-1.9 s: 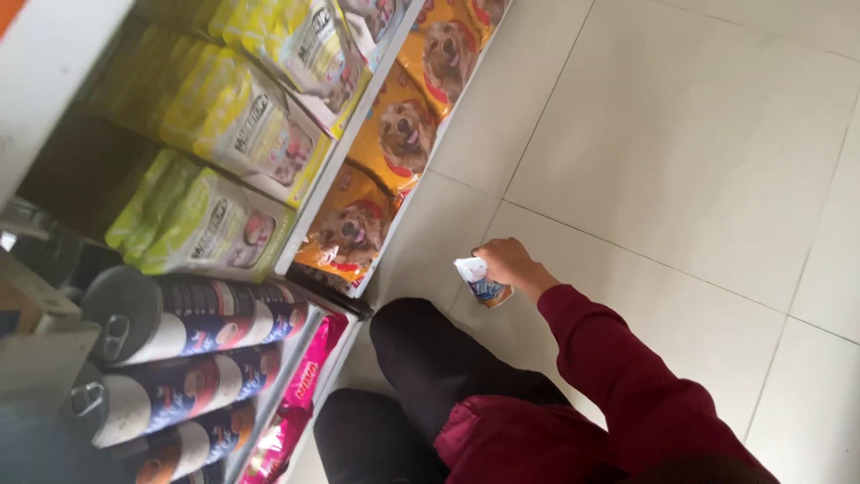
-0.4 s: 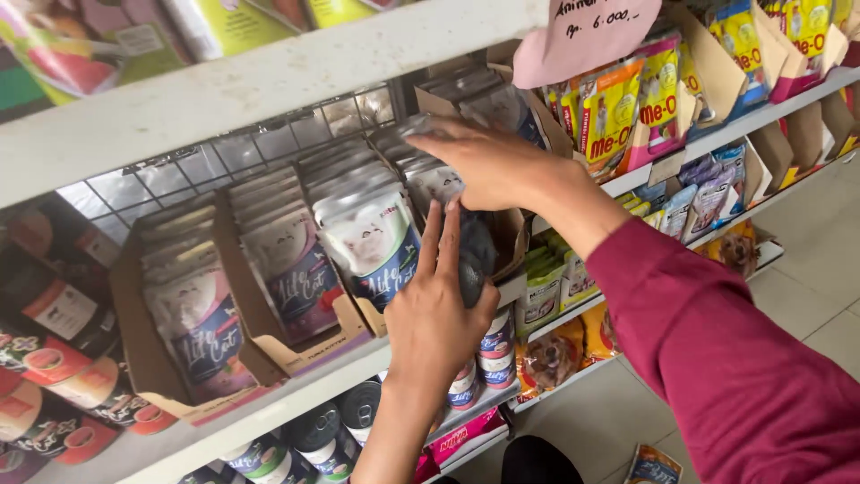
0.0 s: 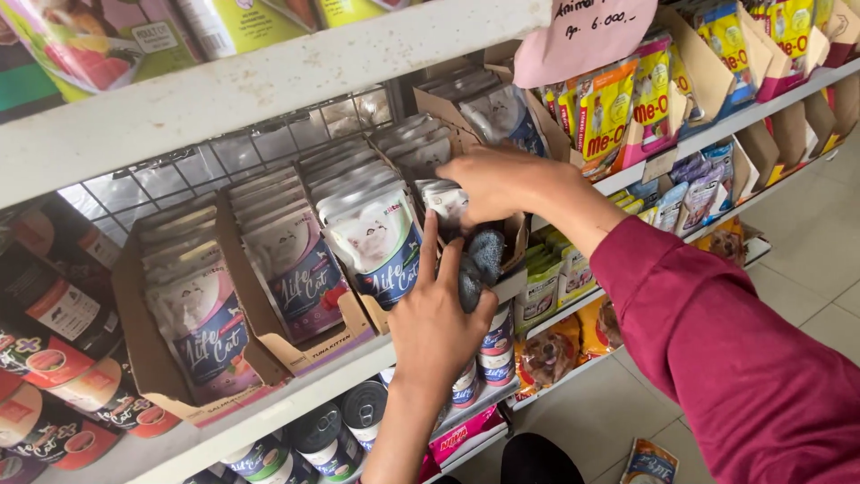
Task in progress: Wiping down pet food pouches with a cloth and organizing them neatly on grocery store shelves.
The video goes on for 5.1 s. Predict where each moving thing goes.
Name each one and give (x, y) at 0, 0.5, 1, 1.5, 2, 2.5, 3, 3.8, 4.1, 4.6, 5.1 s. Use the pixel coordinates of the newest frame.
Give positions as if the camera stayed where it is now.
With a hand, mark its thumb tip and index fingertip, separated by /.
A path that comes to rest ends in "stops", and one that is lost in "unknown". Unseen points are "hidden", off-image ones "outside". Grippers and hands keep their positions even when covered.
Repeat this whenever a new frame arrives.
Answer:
gray-blue cloth: (480, 266) (546, 273) (644, 445) outside (617, 468) (512, 288) (501, 300) (525, 310) (614, 368) (571, 434) (571, 448)
bunch of white, blue and orange cat food pouches: (443, 202) (542, 173) (665, 377) (652, 440) (677, 472) stops
thick bunch of mixed Life Cat pouches: (414, 145) (414, 145) (414, 145) (414, 145) (414, 145) (414, 145) (429, 187) (560, 158) (690, 264) (631, 414) (637, 438)
left hand: (486, 302)/(466, 246) (567, 299)/(516, 210) (659, 441)/(651, 374) (631, 441)/(600, 414) (624, 424)/(601, 386) (529, 298)/(487, 227) (512, 301)/(480, 243) (553, 303)/(524, 269) (634, 361)/(616, 336) (590, 410)/(584, 392) (595, 427)/(585, 408)
right hand: (465, 228)/(444, 186) (568, 193)/(596, 156) (684, 388)/(675, 373) (624, 482)/(632, 441) (635, 410)/(631, 393) (455, 168)/(433, 145) (438, 192)/(397, 133) (594, 173)/(568, 169) (722, 297)/(748, 292) (634, 425)/(654, 419) (643, 452)/(692, 455)

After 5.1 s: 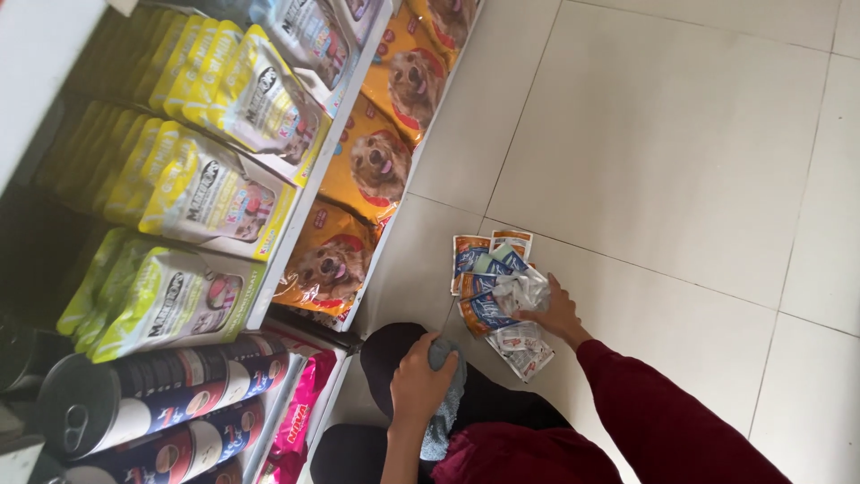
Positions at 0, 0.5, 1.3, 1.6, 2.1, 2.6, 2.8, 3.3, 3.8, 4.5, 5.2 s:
gray-blue cloth: (446, 393) outside outside outside outside outside outside outside outside outside (307, 441)
thick bunch of mixed Life Cat pouches: (504, 296) (379, 458) stops
bunch of blue and green Life Cat pouches: hidden hidden hidden hidden hidden hidden hidden hidden outside hidden (247, 465)
left hand: (455, 355)/(440, 334) (377, 446)/(298, 378) outside outside outside outside outside outside outside outside (305, 431)/(275, 405)
right hand: (513, 312)/(550, 273) (322, 395)/(309, 368) outside outside outside outside outside outside outside unknown

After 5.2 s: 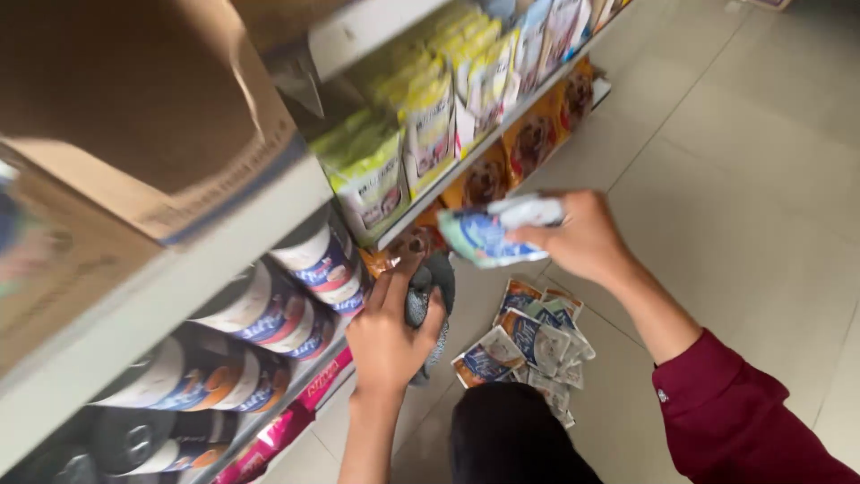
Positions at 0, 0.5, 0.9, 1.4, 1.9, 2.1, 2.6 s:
gray-blue cloth: (430, 302) (426, 395) (443, 376) (497, 360) (473, 374) (457, 389) (489, 324)
bunch of blue and green Life Cat pouches: (497, 231) (470, 376) (460, 352) stops
blue and green Life Cat pouch: hidden hidden hidden (451, 383) (473, 406) (476, 400) (484, 382)
left hand: (432, 294)/(419, 262) (412, 358)/(399, 346) (407, 371)/(412, 345) (453, 404)/(436, 407) (490, 414)/(468, 368) (471, 428)/(471, 407) (495, 392)/(485, 366)
right hand: (507, 241)/(515, 223) (468, 394)/(466, 372) (446, 392)/(424, 320) (482, 364)/(481, 330) (466, 357)/(464, 316) (454, 416)/(447, 367) (472, 312)/(473, 305)

